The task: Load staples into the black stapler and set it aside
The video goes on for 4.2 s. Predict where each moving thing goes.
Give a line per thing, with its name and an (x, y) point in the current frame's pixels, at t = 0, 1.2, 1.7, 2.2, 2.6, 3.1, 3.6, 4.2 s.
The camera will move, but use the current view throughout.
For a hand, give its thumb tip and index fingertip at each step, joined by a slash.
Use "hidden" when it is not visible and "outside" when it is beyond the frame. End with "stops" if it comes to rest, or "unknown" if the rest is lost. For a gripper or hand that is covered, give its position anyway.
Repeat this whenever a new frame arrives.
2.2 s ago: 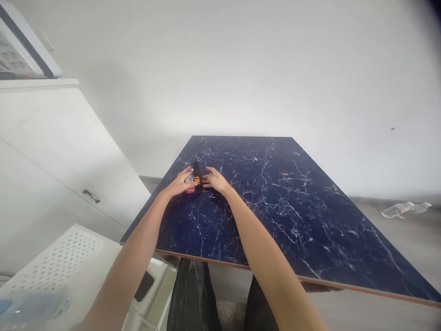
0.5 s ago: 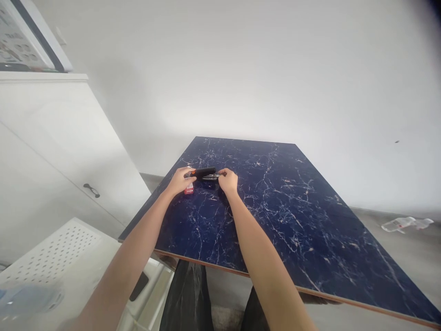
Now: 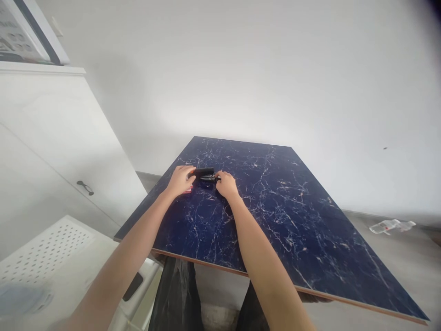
black stapler with orange button: (204, 175) (201, 173) (198, 172) (209, 173) (226, 170) (223, 169) (190, 178) (206, 183)
left hand: (195, 176)/(197, 169) (190, 176)/(193, 168) (190, 176)/(191, 170) (197, 186)/(203, 179) (182, 176)/(187, 173) (214, 192)/(215, 193) (185, 173)/(187, 170) (200, 171)/(207, 173)
right hand: (221, 181)/(214, 177) (214, 179)/(217, 165) (215, 179)/(211, 172) (210, 180)/(212, 168) (225, 175)/(228, 167) (222, 172)/(224, 169) (193, 189)/(191, 174) (221, 170)/(217, 169)

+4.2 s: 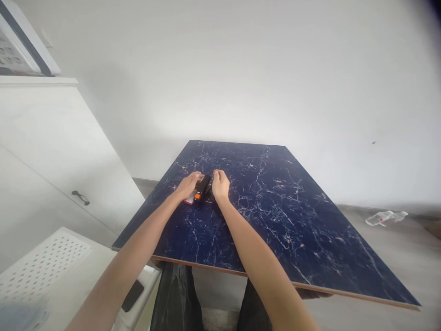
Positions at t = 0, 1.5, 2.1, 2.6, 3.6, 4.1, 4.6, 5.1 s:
black stapler with orange button: (203, 187) (236, 199) (228, 194) stops
red and white staple box: (190, 199) (224, 196) (212, 199) stops
small white printed box: hidden (245, 192) hidden hidden hidden (274, 193) stops
strip of metal staples: hidden hidden hidden hidden (242, 193) (255, 184) (239, 197) (238, 196)
left hand: (197, 175)/(204, 177) (226, 199)/(230, 192) (211, 188)/(218, 181) (219, 193)/(221, 185) (209, 189)/(216, 190) (211, 188)/(217, 188) (211, 191)/(218, 190) (212, 192)/(219, 188)
right hand: (218, 173)/(213, 172) (249, 190)/(246, 190) (240, 196)/(235, 199) (244, 194)/(234, 187) (244, 194)/(241, 195) (250, 178)/(247, 177) (242, 201)/(236, 195) (239, 200)/(237, 198)

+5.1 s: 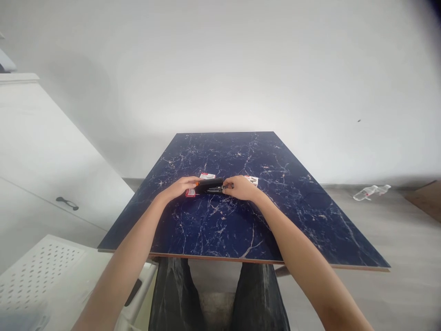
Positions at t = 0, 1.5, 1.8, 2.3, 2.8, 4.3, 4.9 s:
black stapler with orange button: (210, 185) (217, 195) (213, 189) (211, 185) stops
left hand: (197, 185)/(204, 181) (215, 190)/(220, 189) (207, 180)/(208, 176) (198, 175)/(202, 173) (195, 174)/(199, 174) (205, 191)/(209, 178) (210, 191)/(209, 175)
right hand: (225, 190)/(223, 188) (216, 176)/(213, 190) (217, 184)/(210, 182) (228, 175)/(223, 175) (230, 185)/(227, 186) (221, 200)/(225, 202) (221, 195)/(222, 196)

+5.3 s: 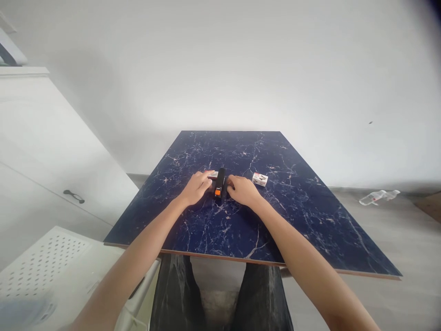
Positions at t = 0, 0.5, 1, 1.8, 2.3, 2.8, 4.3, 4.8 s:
red and white staple box: hidden (197, 186) (214, 192) stops
red and white staple box: (213, 174) (213, 174) (212, 174) (212, 178) (209, 175) (203, 175) hidden hidden
small white printed box: (260, 179) (260, 179) (260, 179) (245, 184) (236, 186) (218, 166) (210, 175) (203, 174)
left hand: (210, 178)/(215, 171) (197, 196)/(204, 180) (210, 182)/(213, 174) (206, 182)/(212, 177) (206, 183)/(211, 181) (206, 180)/(210, 174) (206, 175)/(212, 176) (203, 181)/(204, 173)
right hand: (231, 186)/(229, 184) (238, 180)/(235, 180) (237, 180)/(235, 181) (247, 177)/(244, 173) (237, 195)/(231, 178) (222, 171)/(226, 156) (230, 169)/(227, 175) (230, 169)/(228, 178)

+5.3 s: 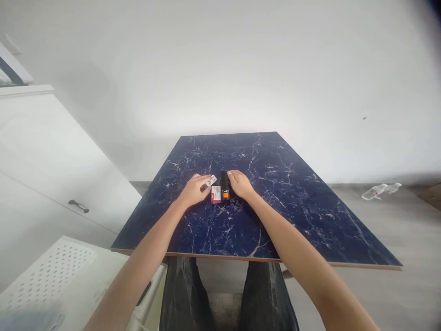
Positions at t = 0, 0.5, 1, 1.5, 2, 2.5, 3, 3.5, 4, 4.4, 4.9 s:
black stapler with orange button: (225, 186) (225, 186) (224, 186) (225, 186) (224, 185) (226, 183) (274, 164) (305, 167) (311, 167) (306, 169) (306, 169)
red and white staple box: (216, 194) (216, 194) (216, 194) (217, 193) (217, 193) (217, 193) (265, 172) (291, 176) stops
small white printed box: (211, 180) (213, 181) (215, 178) (216, 180) (216, 180) (216, 181) (265, 165) (292, 167) (287, 167) stops
left hand: (210, 186)/(214, 177) (210, 185)/(211, 179) (209, 183)/(215, 180) (218, 197)/(217, 172) unknown
right hand: (229, 172)/(228, 180) (228, 172)/(227, 180) (228, 172)/(227, 180) (229, 172)/(226, 180) (230, 179)/(225, 180) (223, 182)/(225, 180) (274, 170)/(276, 166) (300, 172)/(304, 168) (308, 164)/(307, 162) (232, 172)/(228, 175) (236, 175)/(231, 175)

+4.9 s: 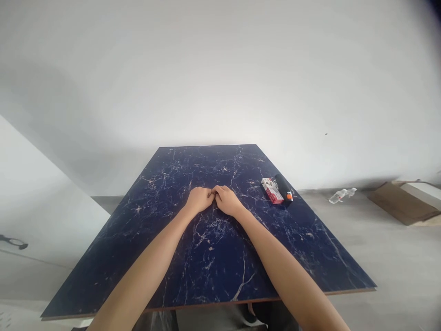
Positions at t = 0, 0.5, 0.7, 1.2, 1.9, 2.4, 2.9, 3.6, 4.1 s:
black stapler with orange button: (284, 188) (284, 188) (284, 188) (284, 188) (284, 188) (284, 188) (266, 182) (152, 199) (160, 199)
red and white staple box: (275, 195) (275, 195) (275, 195) (275, 195) (275, 195) (268, 196) (261, 197) (145, 203) hidden
small white printed box: (268, 184) (268, 184) (268, 184) (268, 184) (268, 184) (268, 184) (256, 185) (152, 189) (154, 185)
left hand: (212, 194)/(210, 201) (211, 194)/(209, 201) (211, 196)/(209, 203) (210, 200)/(206, 208) (211, 199)/(206, 207) (209, 197)/(202, 206) (150, 190)/(147, 200) (143, 187)/(147, 190) (154, 190)/(160, 185)
right hand: (218, 195)/(212, 195) (217, 197)/(212, 196) (217, 198)/(211, 197) (215, 201)/(209, 200) (216, 202)/(207, 196) (270, 173)/(274, 166) (263, 182)/(271, 181) (167, 181)/(167, 183) (175, 177)/(171, 186)

